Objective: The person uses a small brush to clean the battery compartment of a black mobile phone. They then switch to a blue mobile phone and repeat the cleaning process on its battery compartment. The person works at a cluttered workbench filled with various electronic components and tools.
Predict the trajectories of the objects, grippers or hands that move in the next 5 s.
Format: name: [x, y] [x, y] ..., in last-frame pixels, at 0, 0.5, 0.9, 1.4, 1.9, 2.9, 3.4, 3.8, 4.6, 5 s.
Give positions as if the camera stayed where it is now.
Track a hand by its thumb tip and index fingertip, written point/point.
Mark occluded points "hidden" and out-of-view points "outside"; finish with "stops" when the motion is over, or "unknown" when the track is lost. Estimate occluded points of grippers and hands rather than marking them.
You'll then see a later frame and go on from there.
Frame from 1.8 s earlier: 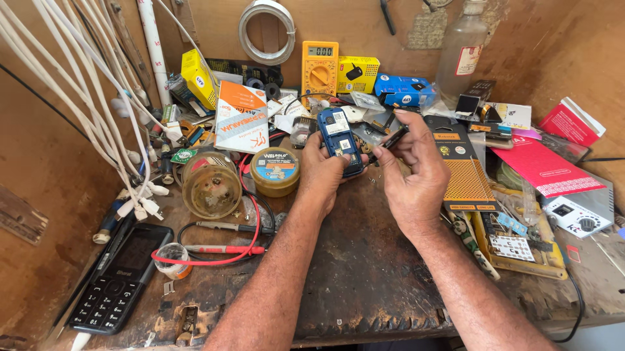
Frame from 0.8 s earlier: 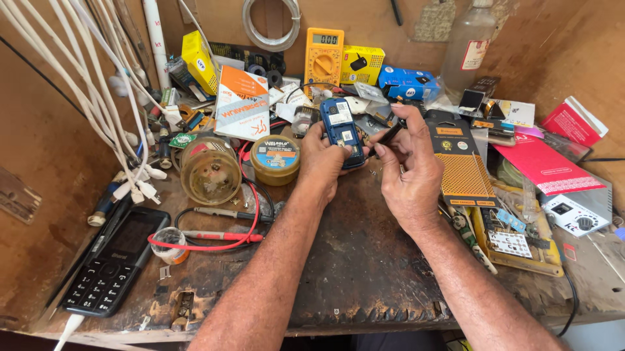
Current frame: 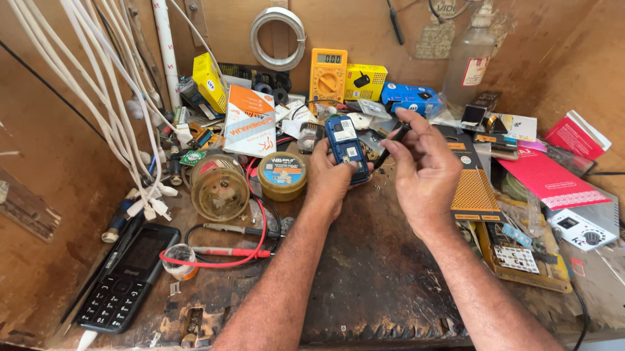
blue mobile phone with open back: [347, 149] [348, 149] [348, 150] [348, 149] [346, 148] [344, 145] [338, 135] [345, 141] [353, 155] [351, 157]
black precision screwdriver: [392, 143] [395, 143] [393, 142] [400, 142] [413, 147] [386, 163] [379, 170] [407, 151] [427, 128] [408, 138]
left hand: [353, 167]/[341, 138] [355, 166]/[344, 138] [355, 166]/[342, 137] [355, 166]/[342, 137] [354, 162]/[343, 137] [354, 158]/[339, 137] [346, 155]/[331, 125] [352, 151]/[340, 130] [358, 165]/[351, 140] [357, 165]/[348, 143]
right hand: [388, 142]/[400, 110] [389, 143]/[405, 108] [383, 144]/[402, 113] [401, 143]/[422, 103] [409, 146]/[441, 103] [373, 166]/[382, 163] [380, 183]/[385, 166] [394, 150]/[407, 129] [414, 135]/[411, 131] [412, 134]/[433, 117]

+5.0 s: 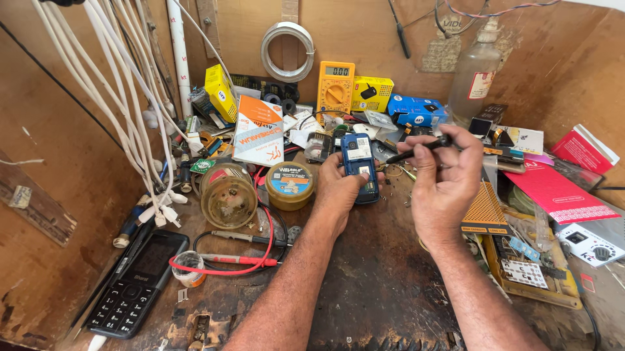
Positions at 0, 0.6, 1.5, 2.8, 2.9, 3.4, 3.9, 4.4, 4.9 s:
black precision screwdriver: [417, 150] [412, 153] [398, 152] [402, 150] [403, 147] [406, 144] [406, 143] [411, 142] [392, 146]
right hand: [421, 146]/[442, 130] [415, 149]/[435, 131] [394, 151]/[409, 120] [405, 144]/[420, 111] [407, 148]/[426, 115] [398, 142]/[422, 114] [409, 140]/[430, 103] [406, 147]/[440, 106] [391, 153]/[417, 115]

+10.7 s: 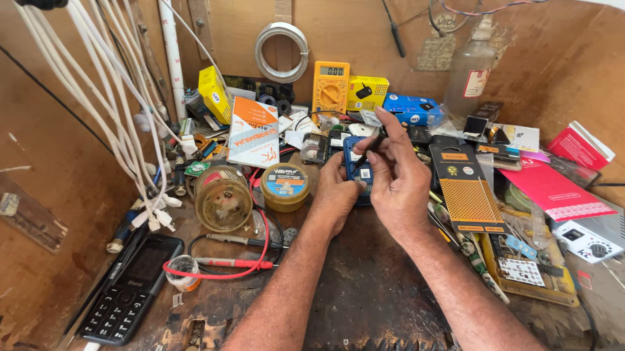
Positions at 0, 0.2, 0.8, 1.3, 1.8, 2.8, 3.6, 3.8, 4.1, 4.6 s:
blue mobile phone with open back: [359, 170] [356, 169] [361, 171] [358, 170] [361, 170] [360, 171] [383, 154] [384, 155] [357, 159] [359, 187]
black precision screwdriver: [371, 148] [374, 144] [376, 142] [377, 138] [380, 143] [420, 144] [442, 148] [440, 148] [441, 150] [427, 148]
left hand: [363, 186]/[360, 155] [366, 186]/[362, 156] [363, 187]/[361, 154] [364, 184]/[361, 154] [363, 187]/[359, 155] [364, 187]/[360, 155] [386, 175]/[379, 140] [385, 176]/[376, 141] [353, 149]/[358, 131] [364, 166]/[360, 150]
right hand: [370, 155]/[378, 113] [360, 154]/[381, 117] [375, 149]/[382, 111] [366, 150]/[384, 113] [378, 143]/[389, 110] [420, 147]/[455, 110] [435, 151]/[476, 120] [436, 150]/[475, 117] [438, 150]/[480, 122] [423, 147]/[467, 115]

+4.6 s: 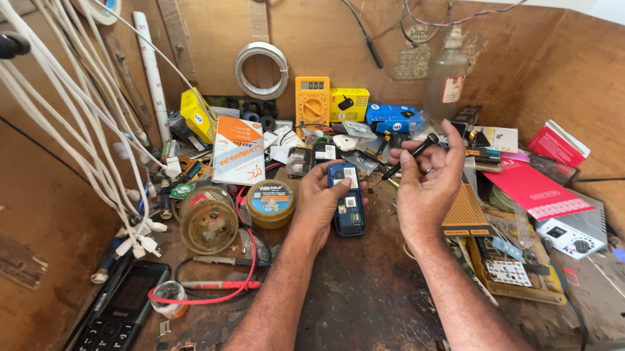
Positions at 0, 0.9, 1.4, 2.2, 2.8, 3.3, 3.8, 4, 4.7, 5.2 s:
black precision screwdriver: [409, 157] [381, 137] [376, 141] [372, 145] [376, 142] stops
right hand: [406, 156]/[444, 123] [377, 135]/[399, 107] [368, 145]/[386, 110] [359, 149]/[375, 117] [369, 142]/[386, 108] [367, 145]/[381, 110] [372, 148]/[383, 113] [367, 139]/[382, 107] [364, 140]/[381, 109] [375, 142]/[387, 102]

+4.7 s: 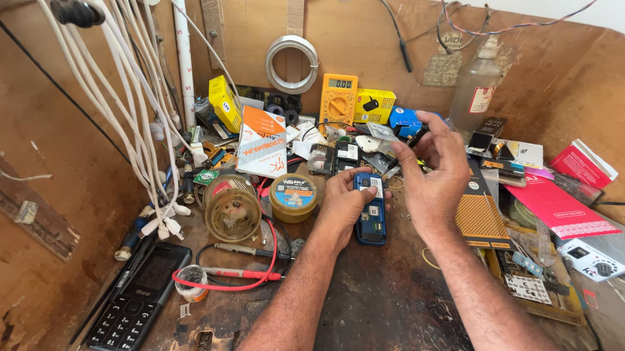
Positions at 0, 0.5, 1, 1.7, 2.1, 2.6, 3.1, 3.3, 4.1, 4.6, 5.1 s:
black precision screwdriver: [410, 144] [412, 145] [423, 150] [384, 147] [383, 144] [381, 147] [381, 144] [380, 145] [388, 144] stops
right hand: [399, 144]/[421, 113] [410, 146]/[428, 107] [420, 155]/[448, 116] [380, 152]/[399, 117] [368, 152]/[393, 115] [372, 152]/[394, 116] [372, 149]/[390, 114] [376, 152]/[392, 111] [380, 156]/[399, 116] [378, 145]/[397, 109] [380, 146]/[392, 105]

